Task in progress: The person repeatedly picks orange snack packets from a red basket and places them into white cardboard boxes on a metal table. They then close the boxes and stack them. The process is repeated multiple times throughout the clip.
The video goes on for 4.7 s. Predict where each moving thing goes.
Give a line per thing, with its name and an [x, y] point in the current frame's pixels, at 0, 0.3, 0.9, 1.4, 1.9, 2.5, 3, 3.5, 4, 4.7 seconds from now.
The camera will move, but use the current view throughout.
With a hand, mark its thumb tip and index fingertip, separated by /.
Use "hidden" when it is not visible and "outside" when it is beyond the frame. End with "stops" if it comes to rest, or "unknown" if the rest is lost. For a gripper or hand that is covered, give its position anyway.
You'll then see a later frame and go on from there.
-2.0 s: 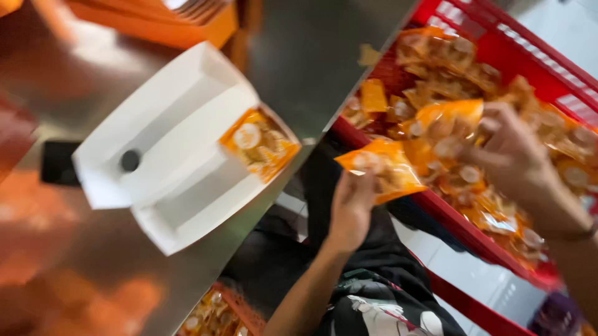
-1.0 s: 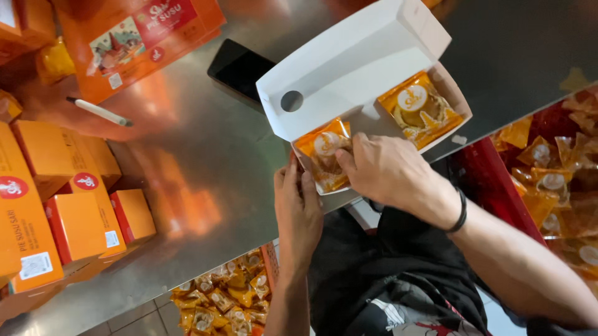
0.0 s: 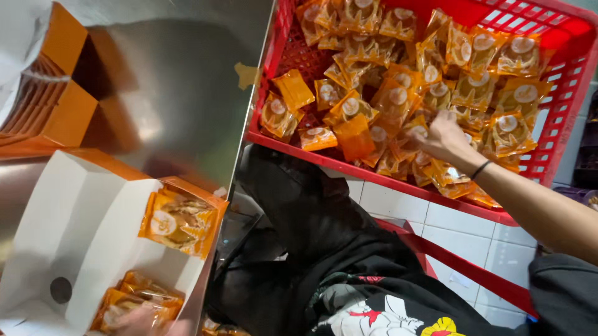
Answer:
orange and white cardboard box: [107, 247] [110, 252] [110, 252] [110, 252] [110, 252] [110, 252] [103, 249] [107, 248] [128, 283] [146, 268]
bunch of orange snack packets: hidden [341, 127] [356, 103] [332, 115] [302, 164] [210, 284] outside [120, 313] [129, 326] hidden
left hand: [221, 314]/[221, 302] [364, 150]/[349, 126] [344, 123]/[352, 123] [319, 122]/[304, 111] [285, 184]/[282, 166] [216, 299]/[193, 277] [136, 330]/[86, 319] outside/[91, 324] outside [161, 326]/[64, 326]
right hand: [409, 137]/[434, 120] [393, 162]/[397, 149] [429, 110]/[445, 95] [432, 115]/[425, 80] [316, 157]/[308, 132] [250, 273]/[221, 226] [115, 332]/[74, 313] [175, 329]/[129, 295] [89, 219]/[115, 233] [187, 280]/[104, 279]

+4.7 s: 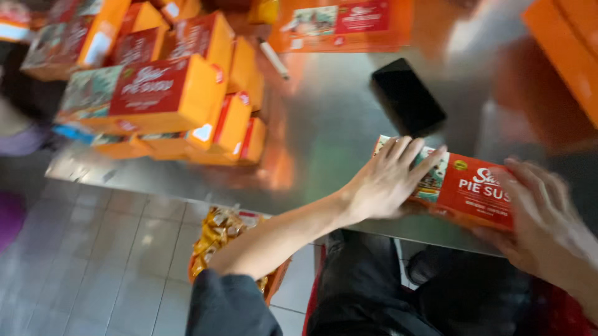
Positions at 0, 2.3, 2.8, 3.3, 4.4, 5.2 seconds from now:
orange and white cardboard box: hidden outside [514, 126] [490, 157] stops
left hand: [410, 208]/[443, 150] outside [557, 111]/[597, 88] outside outside outside
right hand: [482, 238]/[499, 179] outside outside outside outside outside

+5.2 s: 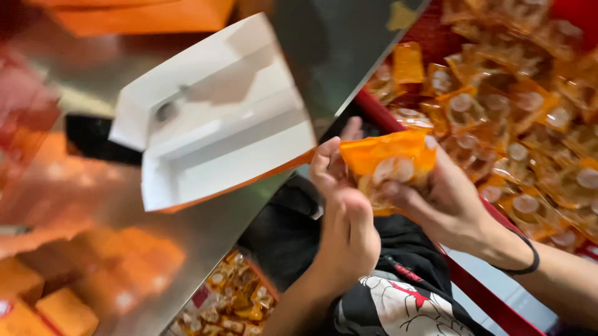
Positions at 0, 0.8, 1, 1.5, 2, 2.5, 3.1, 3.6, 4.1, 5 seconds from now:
orange and white cardboard box: [215, 121] [262, 108] [260, 106] [246, 108] [227, 118] [227, 118] [227, 118] [227, 118] [243, 102] [241, 122]
bunch of orange snack packets: [388, 168] [242, 173] [242, 180] [258, 179] [216, 179] stops
bunch of orange snack packets: hidden hidden hidden hidden hidden [492, 158] [466, 162] [426, 158] [284, 149] [270, 152]
left hand: [353, 202]/[340, 153] [226, 225]/[191, 204] [220, 222]/[196, 200] [283, 220]/[256, 162] [496, 187]/[496, 171] [493, 148]/[494, 151] [475, 154]/[460, 131] [395, 182]/[386, 152] [249, 222]/[191, 181] [328, 168]/[292, 130]
right hand: [392, 190]/[395, 153] [237, 182]/[266, 166] [258, 188]/[278, 175] [382, 174]/[380, 168] [522, 230]/[542, 228] [542, 196]/[566, 184] [514, 217]/[512, 192] [487, 165]/[485, 159] [282, 155]/[304, 155] [519, 206]/[485, 185]

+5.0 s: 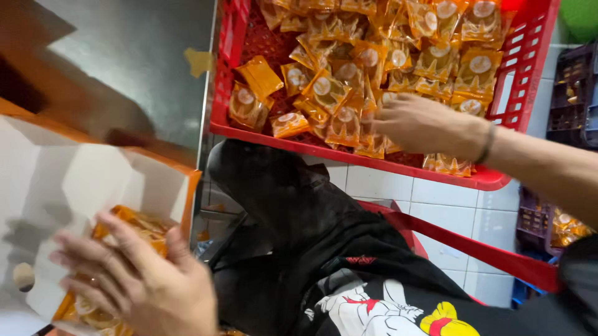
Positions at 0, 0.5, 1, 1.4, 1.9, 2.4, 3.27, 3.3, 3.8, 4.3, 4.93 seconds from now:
orange and white cardboard box: [93, 224] [79, 231] [79, 231] [79, 231] [79, 231] [79, 231] [79, 231] [83, 230] [142, 253] [164, 222] outside
bunch of orange snack packets: [136, 238] [123, 252] [123, 252] [123, 252] [123, 252] [123, 252] [123, 252] [123, 252] hidden hidden hidden
bunch of orange snack packets: hidden hidden [377, 114] [310, 138] [293, 152] [171, 233] [126, 214] [126, 214] hidden hidden hidden
left hand: [184, 227]/[122, 215] [382, 128]/[377, 115] [380, 121]/[355, 106] [304, 136]/[301, 133] [247, 175]/[286, 145] outside/[79, 267] outside outside outside/[38, 328] [152, 321]/[45, 322] outside
right hand: [396, 141]/[363, 139] [461, 154]/[439, 158] [391, 104]/[379, 95] [396, 145]/[394, 113] [352, 130]/[344, 120] [170, 246]/[181, 209] [140, 157]/[123, 145] [127, 152]/[132, 160] [140, 250]/[95, 234] [202, 247]/[110, 247] unknown

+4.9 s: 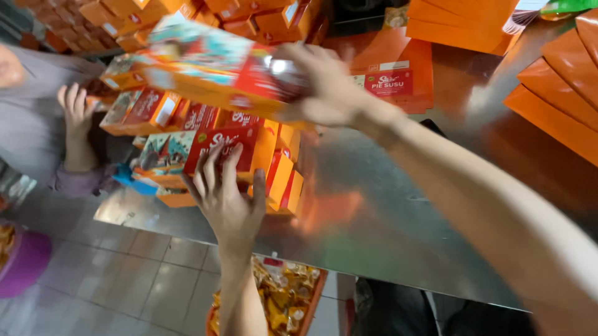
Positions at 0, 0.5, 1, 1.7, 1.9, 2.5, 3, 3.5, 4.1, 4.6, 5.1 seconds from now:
orange and white cardboard box: [224, 70] [510, 205] stops
orange and white cardboard box: hidden hidden outside outside [557, 235] outside stops
left hand: [259, 173]/[242, 154] [265, 185]/[244, 162] [475, 236]/[481, 204] [441, 199]/[441, 175] [495, 297]/[486, 263] outside outside outside outside outside outside
right hand: [275, 123]/[273, 67] [337, 103]/[328, 85] outside outside [593, 330]/[580, 322] outside outside outside outside outside outside

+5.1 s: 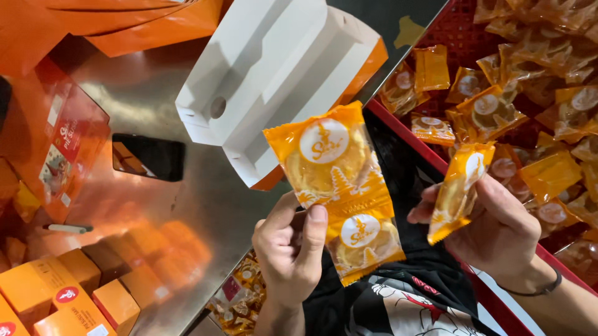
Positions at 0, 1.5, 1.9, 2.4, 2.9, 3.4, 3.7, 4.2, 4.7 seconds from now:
orange and white cardboard box: [278, 84] [278, 84] [278, 84] [278, 84] [278, 84] [278, 84] [258, 122] [228, 149] [225, 135]
bunch of orange snack packets: [341, 191] [339, 184] [317, 189] [318, 191] [288, 201] [304, 175] [294, 143] [263, 180] [279, 174]
left hand: [321, 214]/[327, 199] [299, 201]/[273, 167] [279, 214]/[261, 164] [300, 225]/[287, 193] [235, 240]/[237, 201] [247, 240]/[239, 173] [243, 230]/[237, 231] [235, 232]/[244, 217] [260, 184]/[264, 174]
right hand: [484, 188]/[448, 188] [402, 196]/[384, 178] [338, 211]/[334, 167] [325, 223]/[342, 178] [344, 202]/[349, 166] [319, 190]/[310, 160] [305, 159]/[311, 124] [270, 186]/[276, 152] [293, 192]/[304, 160]

